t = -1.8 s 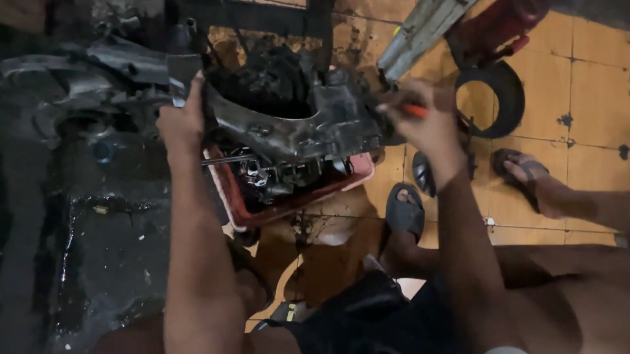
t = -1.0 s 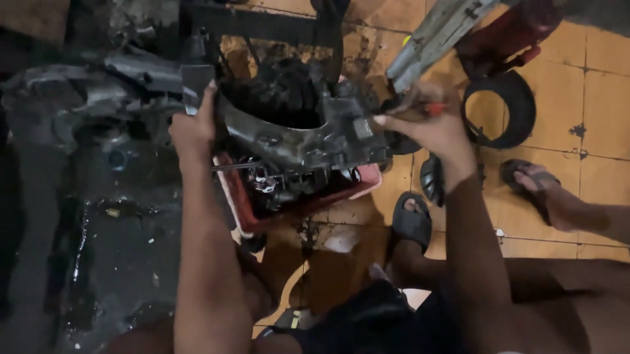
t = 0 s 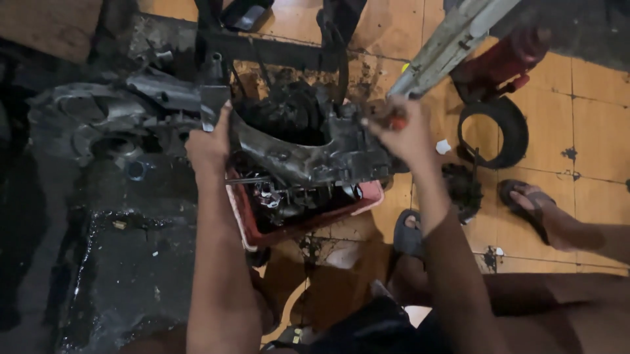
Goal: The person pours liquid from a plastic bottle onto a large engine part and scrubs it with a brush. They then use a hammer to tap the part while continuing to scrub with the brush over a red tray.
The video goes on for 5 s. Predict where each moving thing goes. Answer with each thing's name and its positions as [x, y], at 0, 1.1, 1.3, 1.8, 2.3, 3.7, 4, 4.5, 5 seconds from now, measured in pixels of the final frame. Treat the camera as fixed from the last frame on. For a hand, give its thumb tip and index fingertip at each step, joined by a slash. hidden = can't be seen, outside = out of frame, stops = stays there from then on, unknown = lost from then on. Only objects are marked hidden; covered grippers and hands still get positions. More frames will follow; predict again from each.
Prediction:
paintbrush with orange-tipped handle: [384, 118] [349, 129] [358, 82] [381, 89] [390, 94] [405, 118] [404, 132] [416, 124] [418, 130]
left hand: [232, 103]/[214, 137] [236, 101]/[214, 135] [233, 102]/[212, 135] [233, 101]/[210, 135] [231, 103]/[209, 136] [232, 103]/[211, 137] [232, 103]/[210, 137] [230, 101]/[205, 132] [227, 98]/[204, 125]
right hand: [365, 126]/[377, 113] [343, 156]/[335, 140] [344, 105]/[349, 87] [361, 100]/[373, 89] [372, 95]/[387, 85] [386, 116]/[415, 108] [391, 137]/[397, 133] [404, 121]/[407, 118] [406, 125]/[413, 126]

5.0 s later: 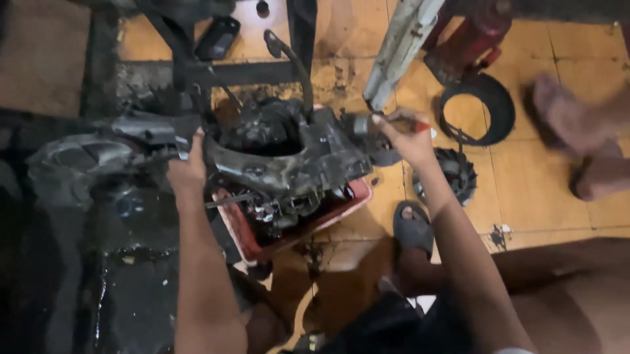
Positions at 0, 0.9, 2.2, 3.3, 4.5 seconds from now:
paintbrush with orange-tipped handle: [390, 125] [395, 162] [401, 167] [380, 137] [376, 131]
right hand: [377, 122]/[385, 122] [383, 161]/[387, 158] [394, 165]/[398, 163] [356, 145]/[364, 146] [361, 143]/[374, 149]

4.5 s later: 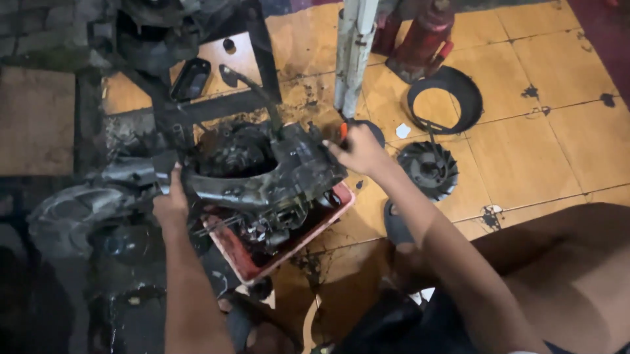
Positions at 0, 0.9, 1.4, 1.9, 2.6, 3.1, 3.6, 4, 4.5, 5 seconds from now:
paintbrush with orange-tipped handle: [339, 136] [323, 146] [340, 133] [344, 144] [358, 155] [370, 149] [362, 140] [332, 156] [347, 131] [336, 145]
right hand: [327, 149]/[341, 153] [328, 164]/[337, 158] [331, 148]/[336, 147] [329, 143]/[346, 157] [352, 150]/[360, 166] [364, 144]/[360, 159] [353, 134]/[352, 143] [328, 167]/[335, 167] [337, 140]/[341, 145] [327, 151]/[335, 155]

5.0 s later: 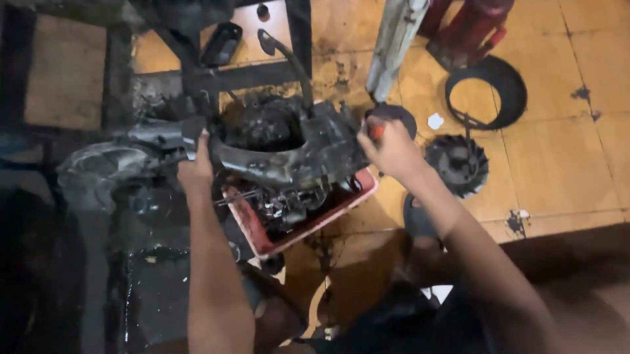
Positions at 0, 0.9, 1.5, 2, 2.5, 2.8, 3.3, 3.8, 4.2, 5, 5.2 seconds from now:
paintbrush with orange-tipped handle: [372, 130] [384, 131] [372, 151] [382, 174] [366, 179] [364, 180] [366, 169] [373, 179] [401, 181] [352, 194] [376, 188]
right hand: [361, 135]/[369, 139] [378, 123]/[373, 128] [377, 144]/[379, 145] [373, 179]/[367, 194] [357, 173]/[352, 183] [359, 175]/[357, 197] [356, 164]/[355, 180] [366, 182]/[373, 207] [389, 162]/[388, 181] [349, 192]/[352, 184] [372, 184]/[364, 185]

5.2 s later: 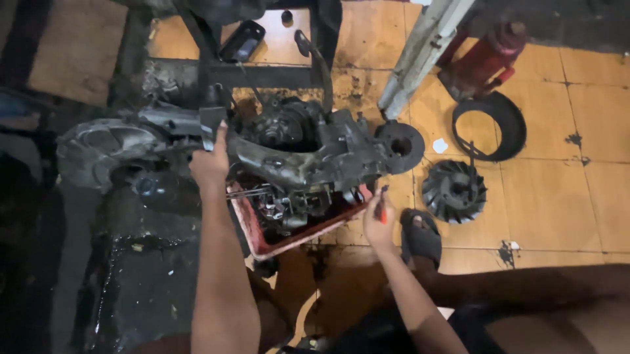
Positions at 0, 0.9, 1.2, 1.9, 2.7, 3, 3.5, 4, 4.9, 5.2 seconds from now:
paintbrush with orange-tipped handle: [380, 202] [354, 200] [351, 204] [358, 192] [383, 203] [383, 197] [372, 201] [359, 201] [359, 197] [378, 193]
right hand: [376, 198]/[368, 198] [347, 193]/[345, 194] [345, 197]/[346, 198] [350, 185]/[348, 193] [384, 208]/[379, 207] [377, 193]/[369, 201] [367, 192]/[364, 192] [358, 191]/[359, 184] [358, 197]/[360, 193] [362, 199]/[365, 200]

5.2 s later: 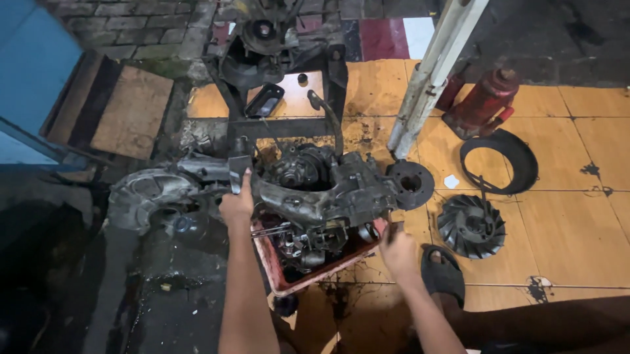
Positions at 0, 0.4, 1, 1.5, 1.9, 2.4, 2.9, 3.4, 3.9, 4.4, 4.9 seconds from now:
paintbrush with orange-tipped handle: [392, 228] [373, 233] [398, 235] [397, 234] [388, 239] [389, 239] [389, 233] [395, 240] [379, 235] [366, 225] [379, 243]
right hand: [377, 234]/[380, 235] [376, 235]/[380, 239] [388, 233]/[389, 241] [391, 236]/[387, 237] [377, 236]/[374, 246] [378, 236]/[375, 242] [378, 237]/[375, 231] [388, 230]/[382, 241] [382, 228]/[376, 234] [367, 227]/[367, 234] [385, 238]/[376, 250]

